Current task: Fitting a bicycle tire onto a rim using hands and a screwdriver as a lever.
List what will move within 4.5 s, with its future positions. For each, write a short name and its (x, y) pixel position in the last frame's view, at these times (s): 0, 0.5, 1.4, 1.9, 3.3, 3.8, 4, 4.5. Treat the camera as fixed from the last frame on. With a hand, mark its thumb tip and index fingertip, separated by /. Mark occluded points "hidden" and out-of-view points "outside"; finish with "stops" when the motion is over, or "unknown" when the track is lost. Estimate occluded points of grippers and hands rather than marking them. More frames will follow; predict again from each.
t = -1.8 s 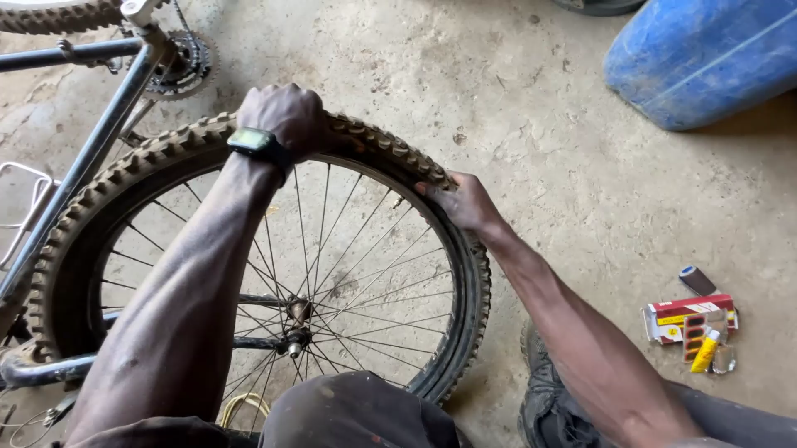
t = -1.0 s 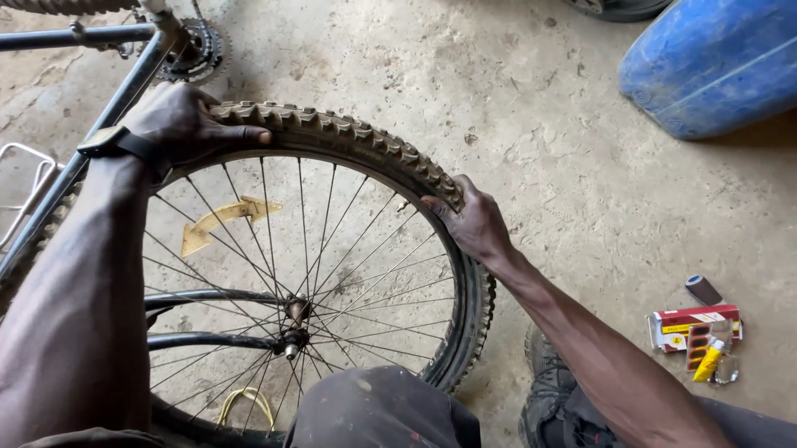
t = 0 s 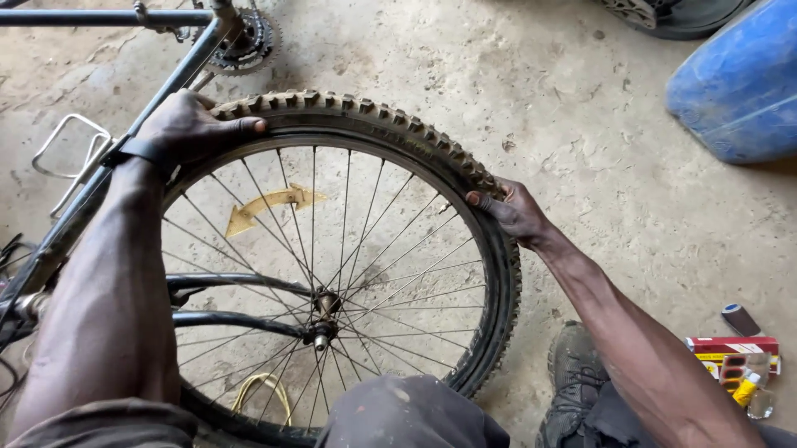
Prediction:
bicycle front wheel with knobby tire: (305, 299) (309, 292) (309, 301) (310, 301) (310, 313) (313, 306) (310, 308) (318, 310)
left hand: (265, 129)/(224, 138) (225, 128)/(183, 158) (210, 139)/(158, 112) (456, 221)/(419, 221) (413, 169)/(404, 202) (356, 153)/(355, 189) (347, 154)/(346, 187) (293, 163)/(301, 193)
right hand: (471, 201)/(466, 199) (466, 200)/(463, 189) (479, 214)/(473, 215) (473, 238)/(480, 220) (497, 255)/(497, 264) (498, 249)/(500, 270) (491, 252)/(492, 265) (501, 252)/(503, 267)

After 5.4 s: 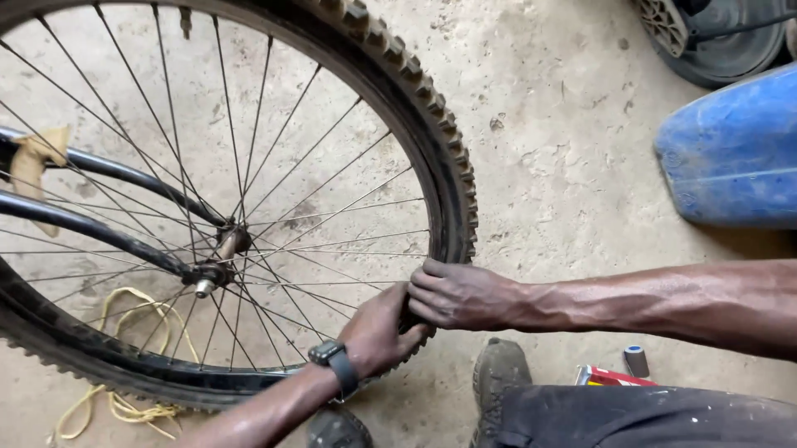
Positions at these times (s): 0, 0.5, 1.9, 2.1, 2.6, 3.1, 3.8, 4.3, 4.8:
bicycle front wheel with knobby tire: (224, 218) (207, 205) (220, 184) (241, 217) (190, 161) (191, 217) (187, 210) (187, 205) (193, 200)
left hand: (424, 327)/(414, 304) (414, 341)/(413, 314) (448, 164)/(410, 113) (433, 156)/(381, 117) (353, 101)/(335, 35) (399, 304)/(396, 286) (423, 300)/(413, 275) (423, 282)/(419, 231) (377, 295)/(374, 284)
right hand: (430, 295)/(424, 291) (437, 268)/(432, 263) (430, 263)/(429, 251) (447, 255)/(445, 239) (414, 224)/(425, 210) (404, 205)/(418, 208) (426, 198)/(433, 160) (407, 219)/(440, 149) (408, 218)/(416, 212)

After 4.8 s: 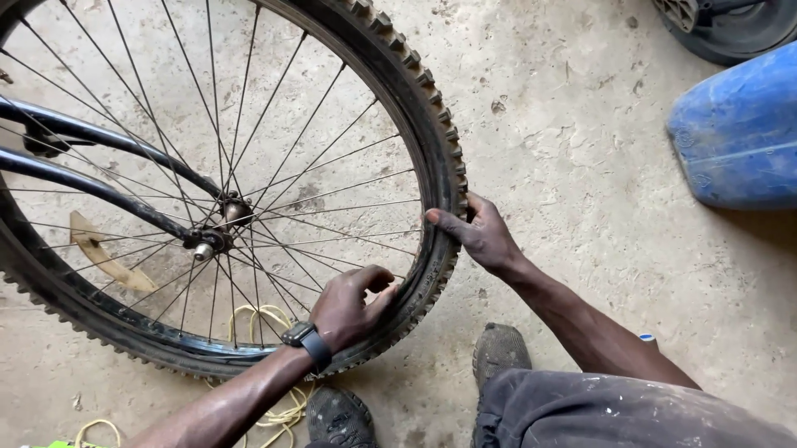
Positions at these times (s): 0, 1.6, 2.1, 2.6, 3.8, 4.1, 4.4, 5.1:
bicycle front wheel with knobby tire: (222, 193) (519, 125) (535, 132) hidden (650, 235) stops
red and yellow patch kit box: (606, 385) (606, 385) (606, 385) (606, 385) (606, 385) (606, 385) (602, 391) (583, 352)
strip of orange and black tire patches: hidden (619, 417) (619, 417) (619, 417) (619, 417) (629, 425) (625, 424) (672, 411)
right hand: (426, 216)/(433, 211) (526, 244)/(489, 215) (517, 236)/(494, 213) (595, 278)/(577, 247) (643, 445)/(665, 447) outside (660, 441)/(682, 438) (712, 435)/(708, 438)

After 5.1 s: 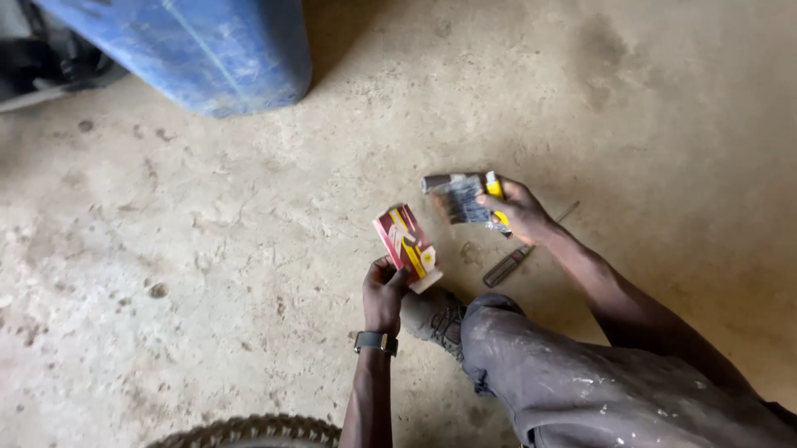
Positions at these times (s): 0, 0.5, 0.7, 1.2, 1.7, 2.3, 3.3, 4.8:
red and yellow patch kit box: (407, 246) (408, 243) (412, 245) (382, 255) (365, 261) (352, 259) (363, 262) (361, 260)
strip of orange and black tire patches: (463, 202) (435, 226) (435, 226) (438, 251) (421, 242) (420, 250) (423, 276) (394, 274)
yellow glue tube with white cap: (496, 195) (448, 227) (437, 230) (444, 227) (439, 225) (434, 237) (433, 263) (425, 265)
left hand: (410, 271)/(400, 261) (410, 275)/(367, 240) (414, 274)/(365, 238) (348, 259)/(336, 246) (335, 268)/(322, 261) (321, 269)/(305, 262) (329, 268)/(317, 255) (327, 269)/(327, 258)
right hand: (477, 203)/(482, 200) (441, 229)/(441, 226) (420, 258)/(421, 233) (432, 242)/(426, 218) (431, 235)/(427, 217) (425, 255)/(418, 236) (435, 283)/(412, 269) (407, 299)/(396, 278)

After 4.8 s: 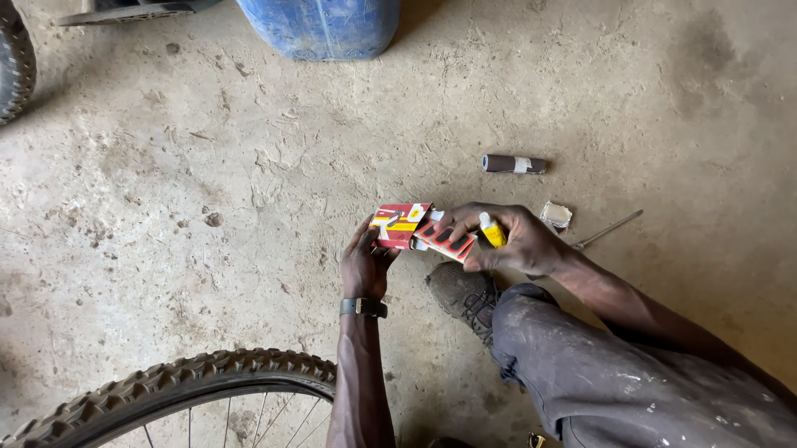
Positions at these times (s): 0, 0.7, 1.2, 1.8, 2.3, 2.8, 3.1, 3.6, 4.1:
red and yellow patch kit box: (401, 225) (399, 232) (402, 230) (407, 234) (414, 235) (416, 239) stops
yellow glue tube with white cap: (492, 230) (495, 227) (500, 237) (501, 250) (498, 232) (509, 218) (505, 217) (489, 235) (565, 206)
left hand: (371, 228)/(371, 217) (379, 232)/(382, 225) (379, 233)/(384, 224) (382, 232)/(388, 223) (389, 234)/(397, 226) (392, 234)/(401, 225) (394, 235)/(404, 225) (397, 234)/(405, 225) (390, 232)/(398, 221)
right hand: (465, 263)/(455, 241) (463, 237)/(459, 224) (462, 244)/(456, 233) (463, 249)/(457, 243) (466, 239)/(460, 228) (483, 221)/(480, 211) (480, 218)/(480, 210) (457, 237)/(449, 229) (547, 207)/(552, 194)

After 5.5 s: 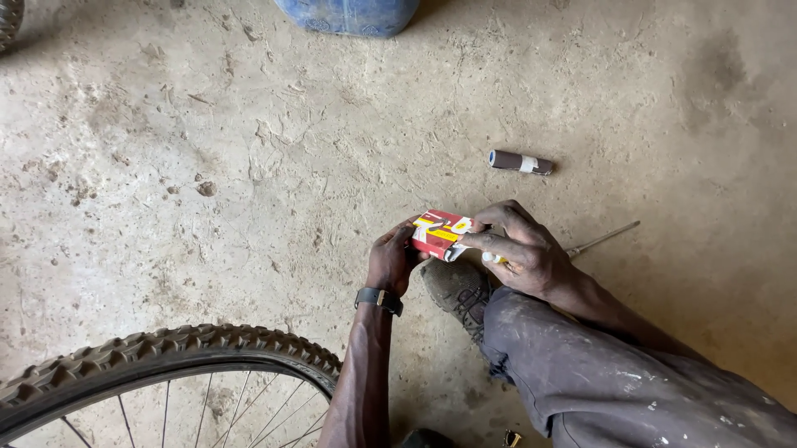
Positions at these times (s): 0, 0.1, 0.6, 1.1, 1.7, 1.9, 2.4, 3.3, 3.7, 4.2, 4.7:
yellow glue tube with white cap: (496, 259) (495, 258) (492, 271) (510, 239) (513, 243) (517, 248) (505, 237) (508, 257) (509, 253) (494, 245) (489, 218)
small foil patch piece: (466, 229) (465, 232) (461, 248) (466, 248) (458, 227) (459, 229) (465, 238) hidden hidden hidden hidden
left hand: (410, 226)/(417, 220) (410, 226)/(417, 220) (408, 224)/(416, 218) (401, 217)/(406, 208) (400, 215)/(404, 205) (400, 217)/(405, 207) (399, 214)/(401, 200) (395, 216)/(399, 207) (399, 216)/(403, 206) (410, 227)/(415, 223) (410, 230)/(415, 227)
right hand: (482, 240)/(464, 240) (482, 236)/(466, 237) (474, 256)/(469, 261) (473, 255)/(469, 230) (475, 242)/(477, 220) (483, 239)/(480, 235) (484, 240)/(467, 216) (476, 256)/(468, 242) (472, 252)/(471, 245) (468, 241)/(467, 229) (504, 202)/(497, 189)

